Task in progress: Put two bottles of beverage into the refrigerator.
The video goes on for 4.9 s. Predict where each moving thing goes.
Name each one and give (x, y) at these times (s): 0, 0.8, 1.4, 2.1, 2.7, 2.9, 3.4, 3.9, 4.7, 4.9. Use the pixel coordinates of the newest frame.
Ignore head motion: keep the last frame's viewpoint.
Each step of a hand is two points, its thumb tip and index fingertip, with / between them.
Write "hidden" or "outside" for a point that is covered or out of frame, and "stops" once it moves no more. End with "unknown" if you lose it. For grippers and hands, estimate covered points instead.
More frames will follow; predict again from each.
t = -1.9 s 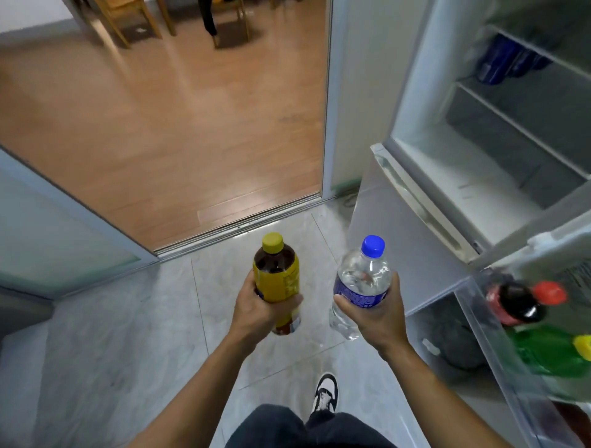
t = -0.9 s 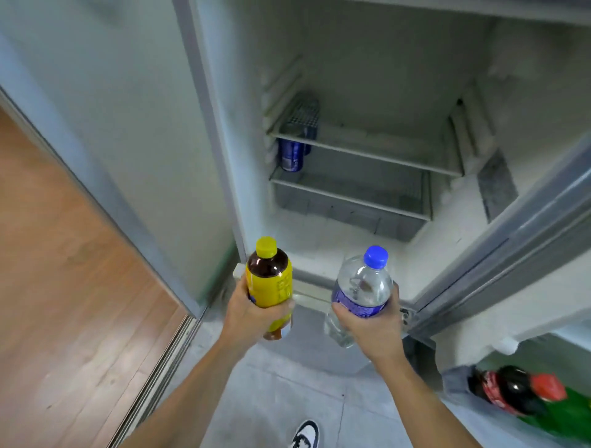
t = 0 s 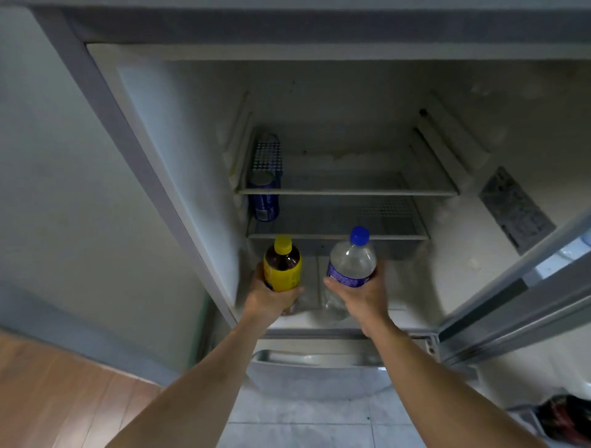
yellow-label iced tea bottle: (283, 272) (282, 282) (280, 285) (295, 226) (296, 201) stops
clear bottle with blue cap and purple-blue label: (349, 273) (348, 284) (383, 271) (350, 235) (328, 212) (327, 202) stops
left hand: (305, 287)/(277, 267) (300, 247)/(287, 244) (257, 275)/(255, 262) (310, 253)/(294, 228) (304, 227)/(284, 199) (304, 219)/(276, 210) (299, 221)/(286, 217) (293, 224)/(296, 220) (338, 351)/(333, 331) (350, 427)/(341, 398)
right hand: (323, 282)/(358, 254) (330, 240)/(344, 251) (407, 248)/(408, 248) (362, 248)/(378, 244) (315, 237)/(345, 210) (317, 230)/(344, 197) (319, 227)/(345, 193) (322, 232)/(344, 206) (395, 359)/(399, 344) outside

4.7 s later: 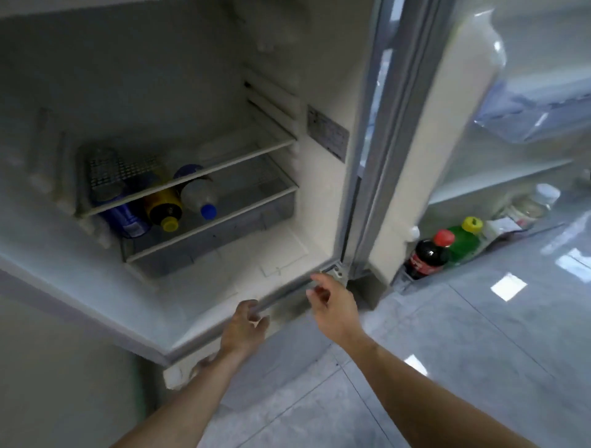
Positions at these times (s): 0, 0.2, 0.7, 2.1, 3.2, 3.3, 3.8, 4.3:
left hand: (267, 315)/(257, 303) (305, 371)/(290, 355) outside (509, 385)/(503, 388) (544, 270)/(546, 273) (554, 277)/(555, 279) (535, 176)/(530, 175) (488, 94)/(467, 97)
right hand: (309, 291)/(308, 279) (411, 347)/(411, 340) outside outside outside outside (560, 148)/(558, 152) (513, 89)/(504, 78)

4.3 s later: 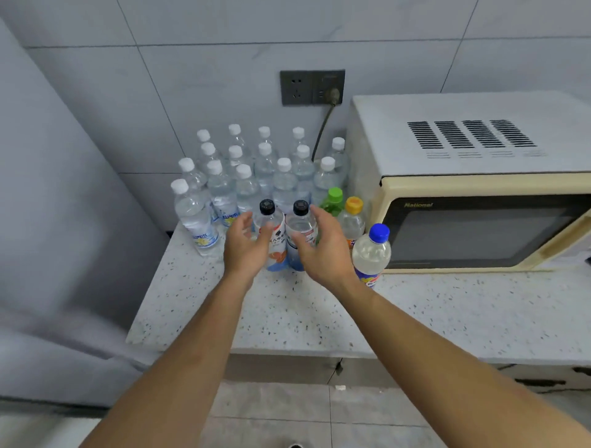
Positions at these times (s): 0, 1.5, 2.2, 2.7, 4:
black-capped bottle with white, orange and light blue label: (272, 237) (257, 286) (237, 372) outside outside
black-capped bottle with white and dark blue label: (301, 236) (299, 286) (313, 349) outside outside
left hand: (269, 220)/(251, 210) (274, 301)/(250, 271) (260, 402)/(246, 375) outside outside
right hand: (293, 232)/(307, 207) (275, 306)/(300, 260) (291, 383)/(307, 341) outside outside

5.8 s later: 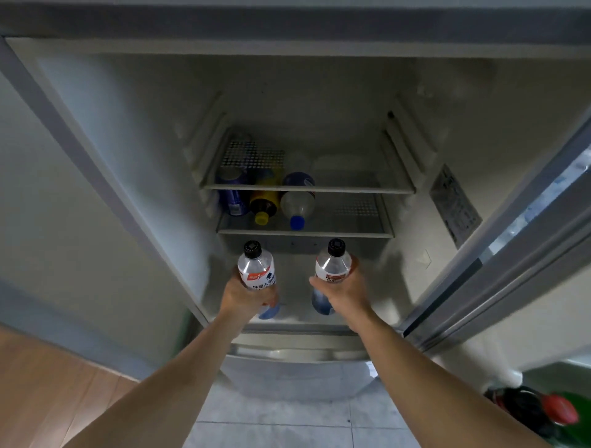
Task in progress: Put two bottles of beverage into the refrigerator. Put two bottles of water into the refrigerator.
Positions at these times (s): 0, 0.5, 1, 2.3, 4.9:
black-capped bottle with white, orange and light blue label: (260, 279) (265, 273) (254, 283) (330, 210) hidden
black-capped bottle with white and dark blue label: (331, 276) (335, 277) (337, 289) (359, 215) hidden
left hand: (278, 294)/(261, 277) (282, 277)/(269, 259) (258, 284)/(257, 266) (337, 233)/(321, 218) outside
right hand: (309, 281)/(335, 257) (315, 260)/(343, 242) (332, 288)/(343, 277) (348, 227)/(364, 226) outside

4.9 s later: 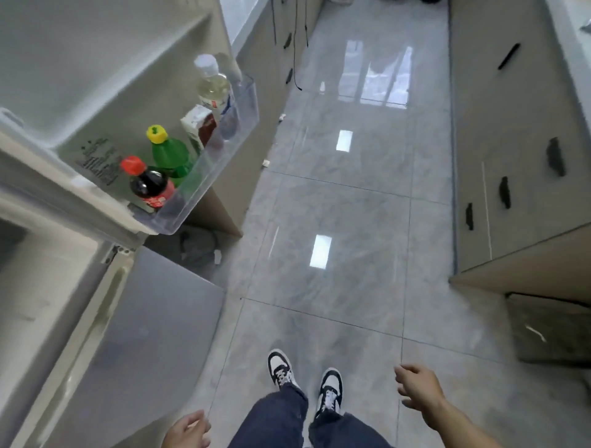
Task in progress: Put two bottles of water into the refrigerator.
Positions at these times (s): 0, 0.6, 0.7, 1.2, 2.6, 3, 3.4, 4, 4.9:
white-capped clear water bottle: hidden hidden hidden hidden (86, 49) (86, 49) (86, 49) (86, 49) (115, 32)
white-capped clear water bottle: hidden hidden hidden hidden (98, 17) (98, 17) (98, 17) (98, 17) (121, 7)
left hand: (205, 425)/(202, 416) (254, 305)/(255, 302) (267, 282)/(268, 280) (296, 235)/(295, 236) (301, 107)/(302, 109) (311, 109)/(317, 109) (257, 67)/(255, 66) outside/(102, 9) outside
right hand: (397, 374)/(395, 378) (417, 378)/(415, 382) (421, 375)/(419, 380) (450, 246)/(450, 247) (367, 64)/(374, 63) (330, 48)/(335, 49) (269, 24)/(273, 21) outside outside

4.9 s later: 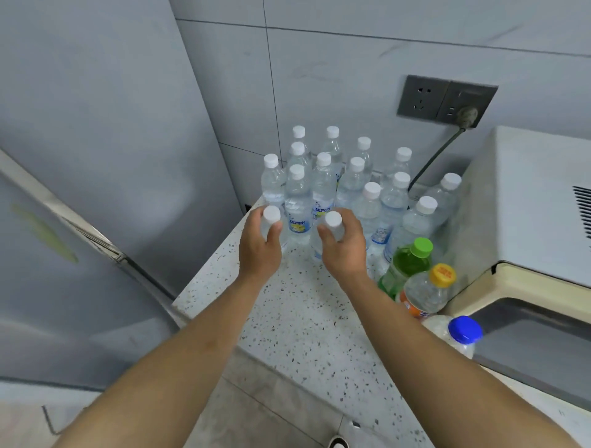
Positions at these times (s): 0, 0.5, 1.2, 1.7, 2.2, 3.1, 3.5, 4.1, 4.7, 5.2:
white-capped clear water bottle: (272, 238) (280, 297) (280, 308) (231, 398) outside outside outside outside outside (7, 179)
white-capped clear water bottle: (330, 240) (334, 280) (340, 314) (340, 343) outside outside outside outside (1, 257) (34, 195)
left hand: (277, 220)/(274, 211) (279, 279)/(275, 264) (297, 330)/(276, 301) (257, 424)/(234, 401) outside outside outside outside outside outside
right hand: (320, 224)/(326, 216) (319, 271)/(336, 250) (310, 322)/(348, 297) (309, 365)/(341, 330) outside outside outside outside outside outside/(9, 172)

